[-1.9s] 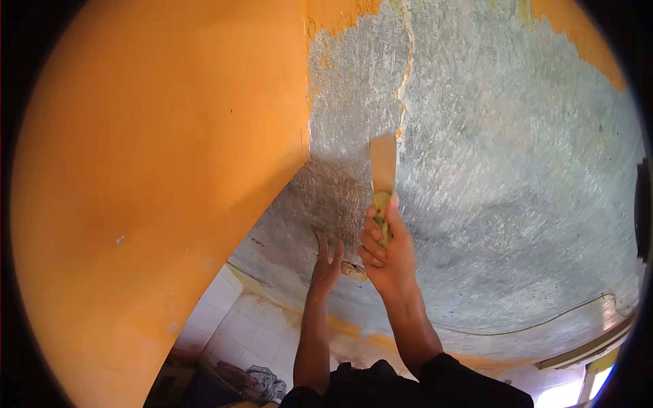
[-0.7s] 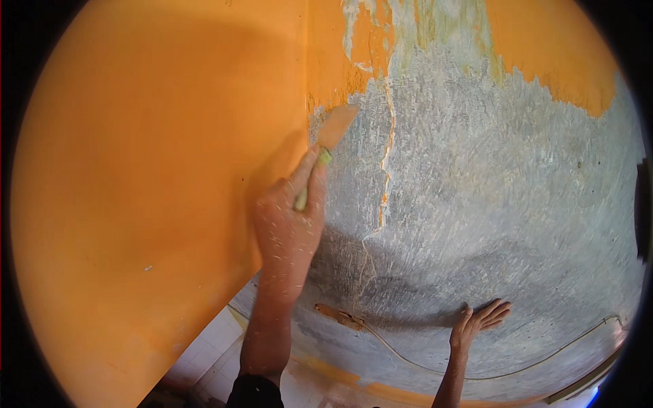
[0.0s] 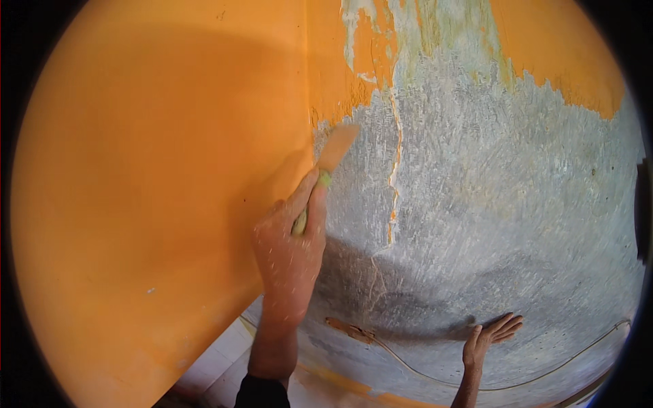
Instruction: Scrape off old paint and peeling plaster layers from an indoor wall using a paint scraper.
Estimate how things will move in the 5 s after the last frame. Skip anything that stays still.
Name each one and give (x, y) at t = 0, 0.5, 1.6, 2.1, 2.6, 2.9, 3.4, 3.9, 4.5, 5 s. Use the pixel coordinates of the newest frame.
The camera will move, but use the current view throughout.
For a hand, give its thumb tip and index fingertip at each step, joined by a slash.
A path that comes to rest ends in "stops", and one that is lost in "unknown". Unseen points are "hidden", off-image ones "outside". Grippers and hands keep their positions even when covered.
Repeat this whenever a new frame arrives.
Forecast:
paint scraper with green handle: (324, 174) (334, 164) (335, 146) (343, 151) (346, 143) (351, 155) (329, 151) (319, 160) (319, 169) (319, 174)
left hand: (320, 183)/(313, 167) (330, 181)/(321, 164) (330, 165)/(326, 147) (338, 173)/(332, 153) (335, 166)/(327, 150) (347, 169)/(341, 149) (327, 167)/(319, 148) (318, 176)/(310, 161) (313, 182)/(309, 170) (319, 186)/(314, 173)

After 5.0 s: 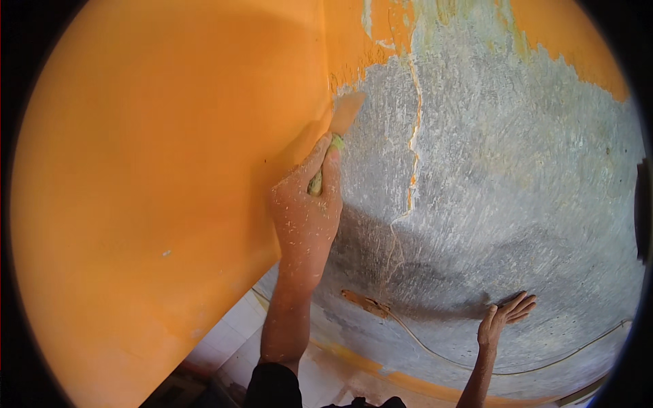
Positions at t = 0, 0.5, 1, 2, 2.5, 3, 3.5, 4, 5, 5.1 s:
paint scraper with green handle: (337, 138) (333, 134) (336, 118) (331, 112) (333, 110) (328, 117) (330, 112) (329, 134) (326, 142) (327, 140)
left hand: (336, 150)/(331, 137) (329, 152)/(323, 139) (332, 137)/(324, 124) (327, 137)/(319, 126) (330, 129)/(321, 119) (327, 131)/(319, 121) (324, 134)/(313, 122) (323, 153)/(316, 143) (321, 154)/(308, 145) (328, 152)/(311, 138)

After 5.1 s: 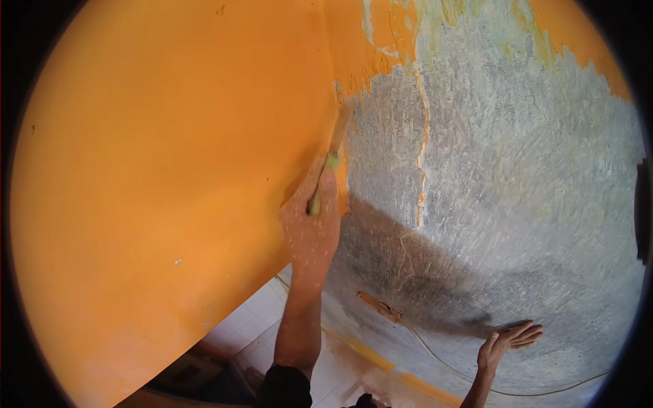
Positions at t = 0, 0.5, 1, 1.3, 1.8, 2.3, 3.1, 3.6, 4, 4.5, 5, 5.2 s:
paint scraper with green handle: (333, 157) (334, 136) (330, 134) (330, 143) (330, 120) (342, 137) (333, 126) (336, 131) (354, 158) (331, 125) (350, 132) (339, 138)
left hand: (332, 171)/(319, 155) (333, 151)/(319, 138) (332, 155)/(322, 141) (329, 161)/(321, 147) (331, 145)/(319, 130) (330, 149)/(323, 135) (328, 148)/(322, 134) (327, 152)/(321, 138) (344, 172)/(342, 155) (332, 150)/(326, 133) (346, 158)/(341, 138) (338, 157)/(334, 139)

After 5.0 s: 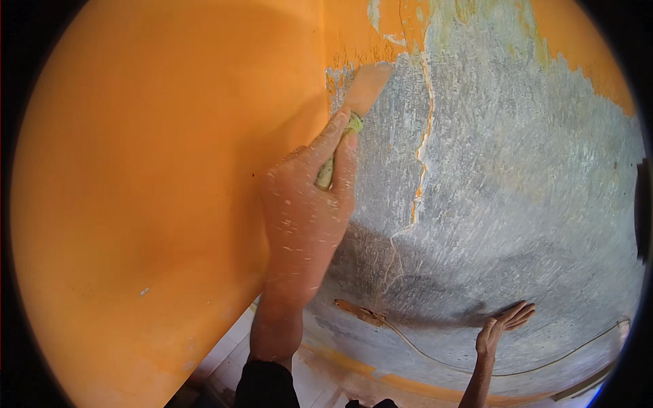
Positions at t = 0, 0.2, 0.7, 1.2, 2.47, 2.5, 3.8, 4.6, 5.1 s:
paint scraper with green handle: (355, 119) (342, 125) (349, 116) (340, 98) (344, 50) (347, 59) (361, 25) (399, 33) (378, 10)
left hand: (350, 148)/(342, 127) (344, 146)/(334, 128) (343, 133)/(333, 117) (341, 121)/(332, 109) (341, 78)/(328, 65) (342, 82)/(329, 70) (361, 44)/(348, 32) (410, 64)/(379, 43) (381, 27)/(348, 26)

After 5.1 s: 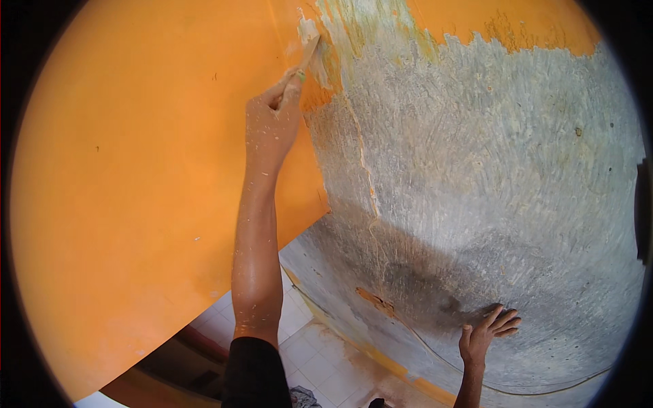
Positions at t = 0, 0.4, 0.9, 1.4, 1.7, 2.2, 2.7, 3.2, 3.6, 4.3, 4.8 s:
paint scraper with green handle: (302, 71) (299, 60) (323, 78) (316, 97) (283, 72) (296, 101) (290, 87) (302, 73) (306, 49) (315, 49) (321, 34)
left hand: (298, 88)/(293, 86) (308, 77)/(301, 77) (315, 80)/(307, 73) (320, 102)/(314, 93) (283, 85)/(284, 86) (296, 111)/(295, 108) (292, 100)/(292, 97) (296, 75)/(300, 78) (308, 57)/(315, 68) (323, 64)/(321, 50) (318, 53)/(321, 40)

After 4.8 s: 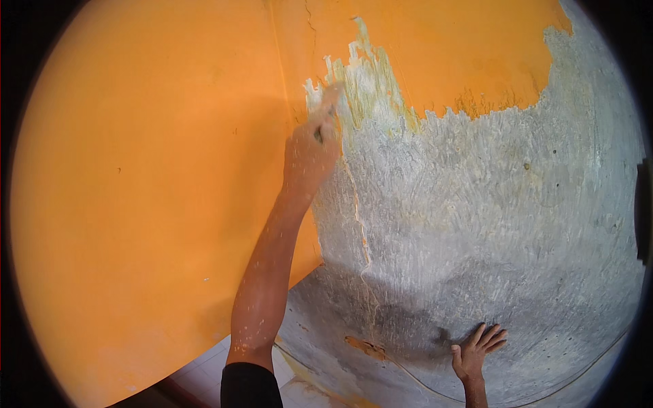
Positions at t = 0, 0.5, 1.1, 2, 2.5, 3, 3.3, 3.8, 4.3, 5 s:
paint scraper with green handle: (328, 106) (313, 59) (350, 38) (316, 94) (312, 87) (332, 71) (344, 71) (358, 82) (328, 74) (375, 52)
left hand: (325, 123)/(326, 111) (319, 75)/(316, 66) (364, 56)/(358, 44) (308, 105)/(316, 88) (302, 99)/(312, 82) (309, 96)/(321, 80) (322, 93)/(338, 78) (353, 98)/(357, 84) (332, 89)/(330, 76) (347, 76)/(360, 59)

